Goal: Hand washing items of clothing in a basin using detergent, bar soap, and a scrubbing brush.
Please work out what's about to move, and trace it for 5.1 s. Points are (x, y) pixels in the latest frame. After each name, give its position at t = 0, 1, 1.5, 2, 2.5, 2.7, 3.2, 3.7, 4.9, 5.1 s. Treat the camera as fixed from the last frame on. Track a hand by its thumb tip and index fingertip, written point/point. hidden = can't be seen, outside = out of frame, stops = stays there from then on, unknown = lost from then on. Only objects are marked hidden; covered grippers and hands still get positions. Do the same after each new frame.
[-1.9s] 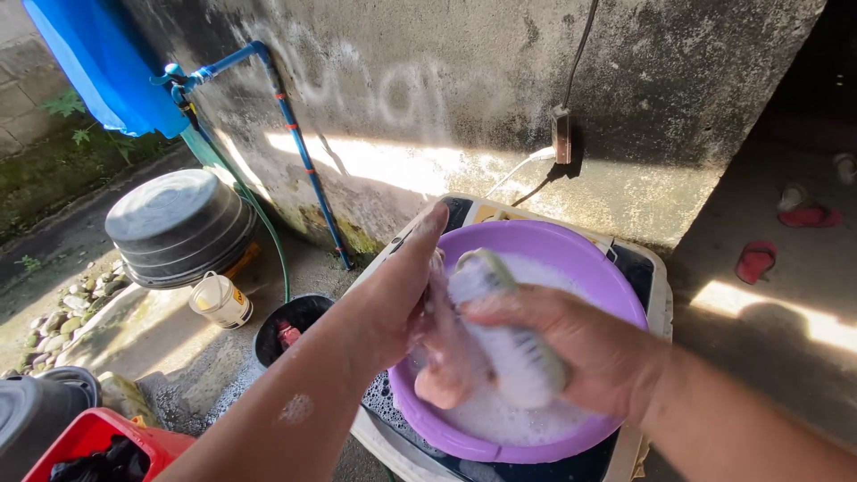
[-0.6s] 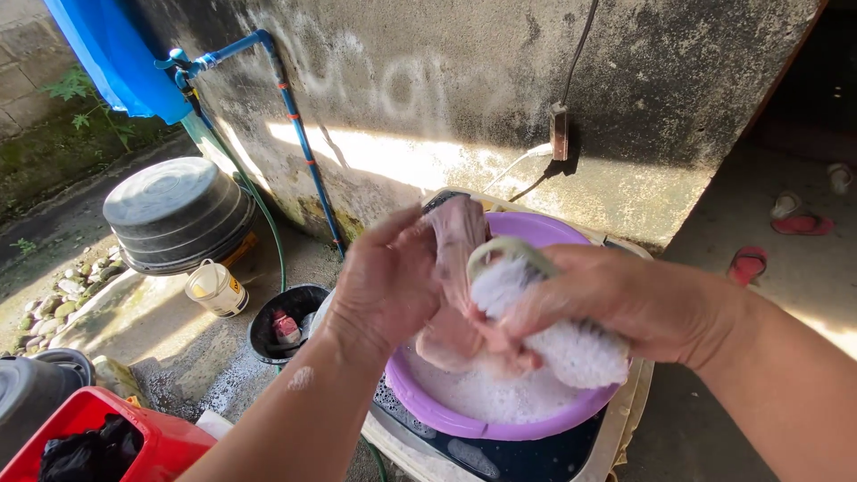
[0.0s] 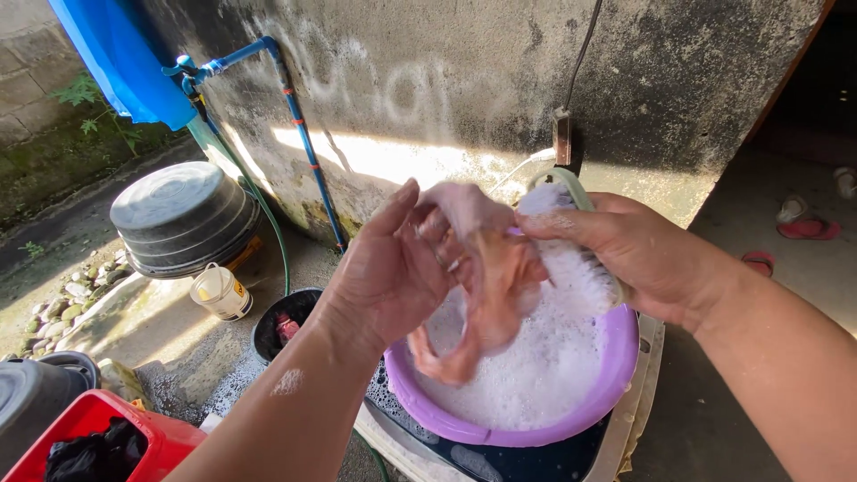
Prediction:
pink garment: (485, 274) (486, 294) (488, 320) (457, 314) (445, 356) (419, 376) (395, 337) (436, 325) (433, 310) (423, 291)
pale green scrubbing brush with white bristles: (569, 244) (504, 197) (498, 190) (485, 240) (519, 263) (447, 301) (423, 265) (508, 251) (522, 243) (522, 246)
left hand: (413, 189)/(443, 194) (467, 206)/(516, 232) (466, 211)/(509, 229) (460, 248)/(489, 275) (433, 336)/(453, 336) (415, 342)/(424, 354) (378, 239)/(439, 283) (386, 213)/(471, 284) (467, 246)/(478, 255) (445, 223)/(458, 223)
right hand: (531, 216)/(510, 228) (479, 185)/(473, 163) (483, 193)/(494, 163) (472, 247)/(474, 212) (504, 263)/(513, 246) (438, 307)/(437, 287) (408, 272)/(402, 252) (494, 254)/(491, 240) (533, 205)/(482, 209) (532, 188)/(470, 214)

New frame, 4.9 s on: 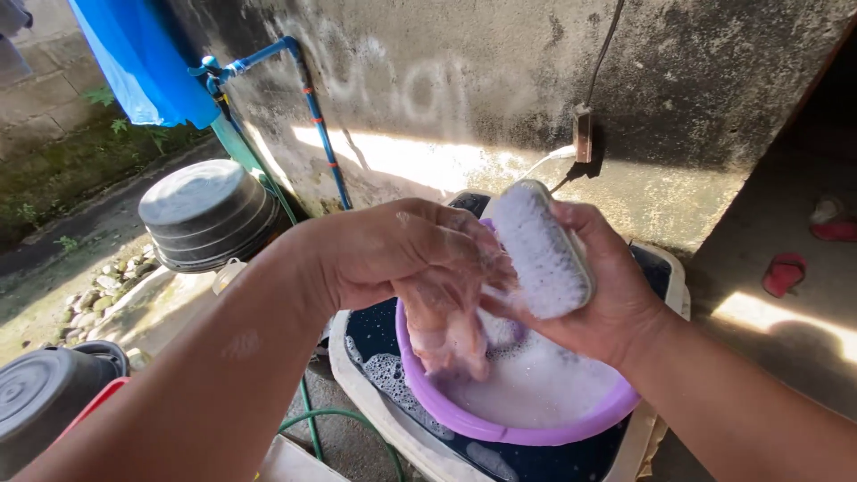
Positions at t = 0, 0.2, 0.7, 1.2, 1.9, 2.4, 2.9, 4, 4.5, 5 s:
pink garment: (449, 315) (440, 296) (532, 302) (478, 267) (494, 286) (471, 269) (464, 239) (471, 227) (464, 223) (472, 215)
pale green scrubbing brush with white bristles: (540, 249) (540, 254) (584, 213) (605, 209) (563, 267) (507, 212) (501, 280) (561, 124) (519, 172) (516, 215)
left hand: (484, 252)/(494, 260) (462, 229)/(475, 228) (493, 285)/(522, 298) (437, 177)/(488, 191) (430, 196)/(462, 207) (438, 131)/(468, 140) (443, 159)/(440, 181) (451, 98)/(445, 117) (461, 120)/(476, 118) (455, 123)/(454, 137)
right hand: (551, 212)/(499, 214) (550, 195)/(488, 220) (600, 132)/(519, 174) (612, 146)/(543, 170) (565, 217)/(522, 239) (486, 231)/(505, 153) (496, 288)/(506, 230) (546, 133)/(590, 50) (515, 194)/(553, 122) (508, 234)/(531, 173)

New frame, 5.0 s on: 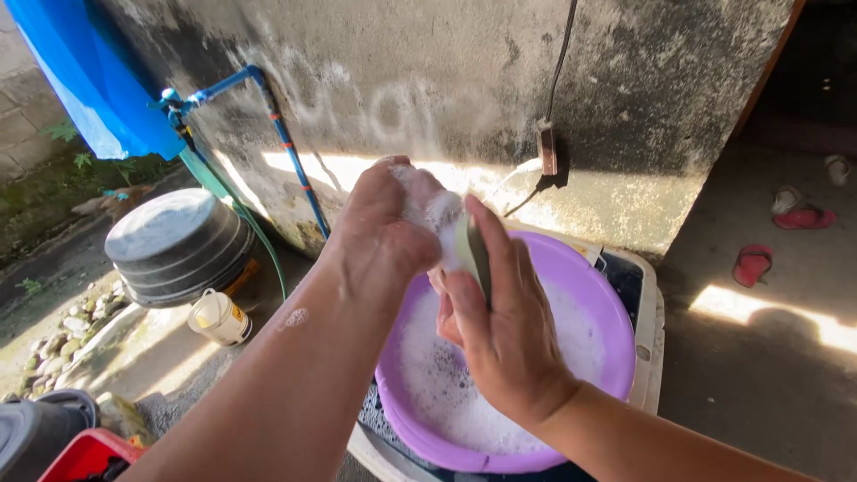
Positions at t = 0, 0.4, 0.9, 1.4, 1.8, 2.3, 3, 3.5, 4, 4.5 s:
pink garment: (434, 241) (426, 244) (420, 253) (423, 270) (420, 309) (441, 334) (464, 300) (438, 314) (429, 325) (420, 336)
pale green scrubbing brush with white bristles: (466, 248) (452, 240) (449, 282) (469, 277) (441, 297) (530, 312) stops
left hand: (410, 151)/(408, 165) (409, 164)/(423, 166) (373, 148)/(393, 146) (387, 176)/(402, 181) (386, 200)/(383, 211) (413, 262)/(427, 271) (446, 193)/(462, 213) (468, 279)/(486, 307) (470, 338)/(475, 359) (437, 299)/(454, 311)
right hand: (463, 264)/(483, 200) (442, 261)/(471, 171) (454, 295)/(468, 231) (456, 290)/(458, 233) (445, 316)/(453, 244) (446, 350)/(433, 344) (473, 327)/(446, 336) (413, 299)/(420, 290) (498, 380)/(513, 384) (378, 330)/(397, 314)

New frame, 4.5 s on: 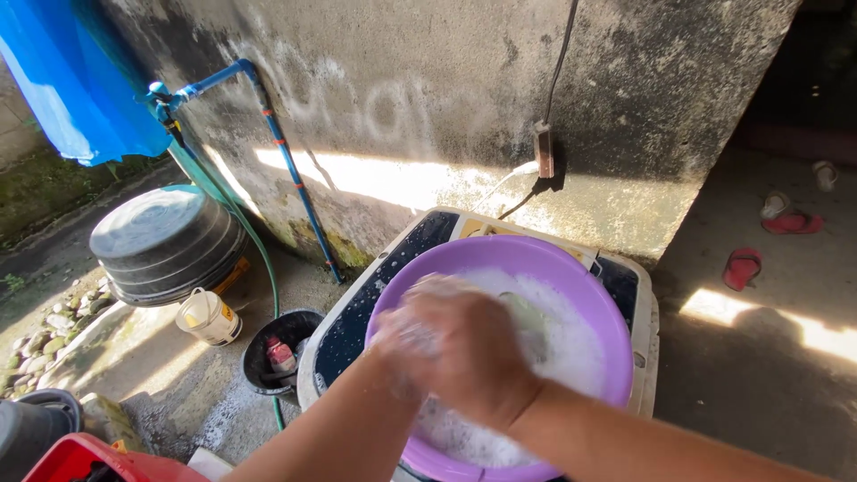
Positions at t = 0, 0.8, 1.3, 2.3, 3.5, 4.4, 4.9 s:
pink garment: (418, 337) (450, 386) (472, 357) (519, 288) (306, 345) outside outside
left hand: (434, 298)/(452, 310) (461, 340)/(472, 347) (452, 313)/(467, 326) (498, 282)/(482, 264) (158, 339)/(209, 360) (95, 366)/(115, 375) (474, 350)/(442, 316)
right hand: (377, 333)/(396, 315) (423, 299)/(435, 307) (485, 302)/(509, 325) (529, 244)/(533, 284) (139, 327)/(149, 368) (114, 313)/(122, 316) (490, 338)/(481, 299)

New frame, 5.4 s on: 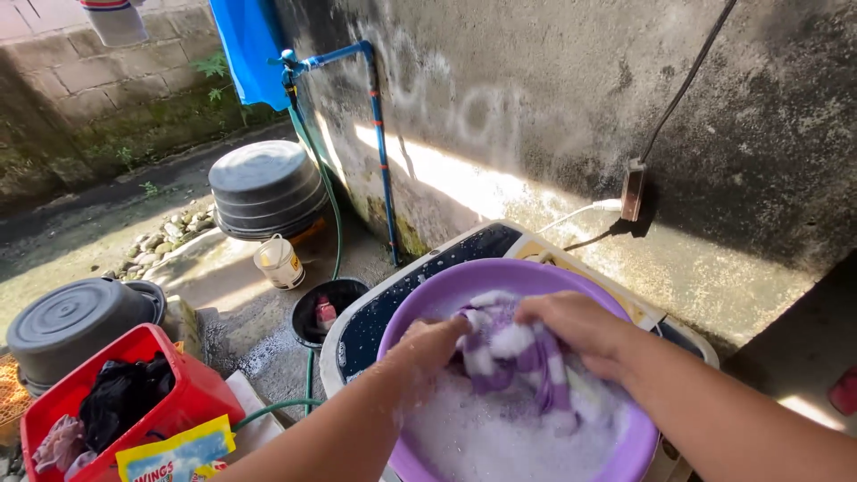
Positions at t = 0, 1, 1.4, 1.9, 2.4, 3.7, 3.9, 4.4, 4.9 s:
purple and white striped cloth: (516, 351) (484, 335) (512, 354) (508, 249) (476, 206) hidden hidden (493, 318) (487, 328)
left hand: (467, 319)/(472, 332) (494, 382)/(491, 382) (514, 272)/(515, 294) outside/(501, 26) outside/(504, 17) (476, 324)/(461, 317) (485, 292)/(496, 327) (482, 263)/(496, 277) (484, 309)/(490, 344)
right hand: (518, 319)/(519, 329) (534, 323)/(522, 331) (550, 327)/(544, 319) (565, 325)/(579, 306) (626, 322)/(624, 319) (518, 338)/(517, 347) (473, 280)/(505, 285) (532, 306)/(542, 318) (495, 332)/(508, 329)

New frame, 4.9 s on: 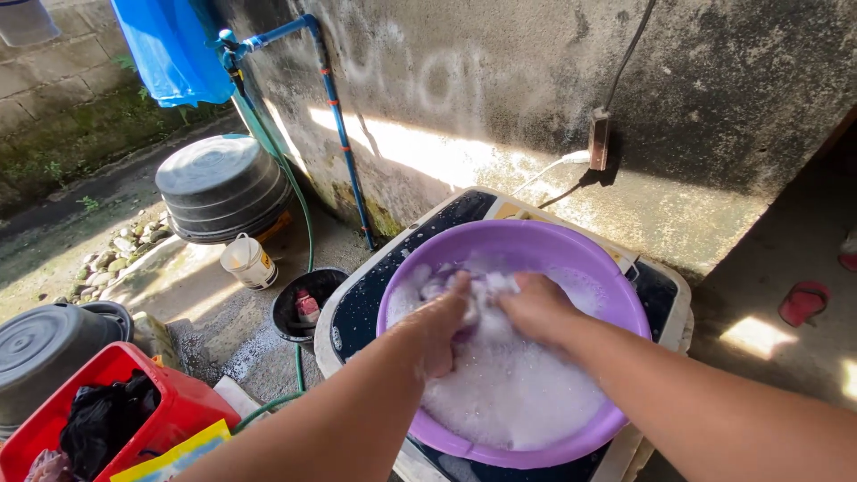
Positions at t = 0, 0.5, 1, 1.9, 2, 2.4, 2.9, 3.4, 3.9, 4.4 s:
purple and white striped cloth: (482, 295) (483, 300) (479, 319) (484, 301) (483, 302) (481, 308) (478, 315) (490, 339) (495, 351) (499, 361)
left hand: (478, 277)/(487, 310) (467, 263)/(503, 283) (481, 318)/(489, 327) (456, 261)/(480, 261) (463, 288)/(460, 273) (470, 365)/(473, 350) (462, 276)/(459, 286) (496, 248)/(504, 261) (488, 332)/(497, 296) (477, 281)/(470, 296)
right hand: (491, 297)/(502, 294) (485, 252)/(508, 267) (493, 334)/(491, 325) (514, 266)/(518, 260) (503, 284)/(500, 270) (514, 364)/(514, 358) (514, 274)/(522, 269) (458, 235)/(470, 238) (516, 350)/(509, 290) (483, 285)/(520, 267)

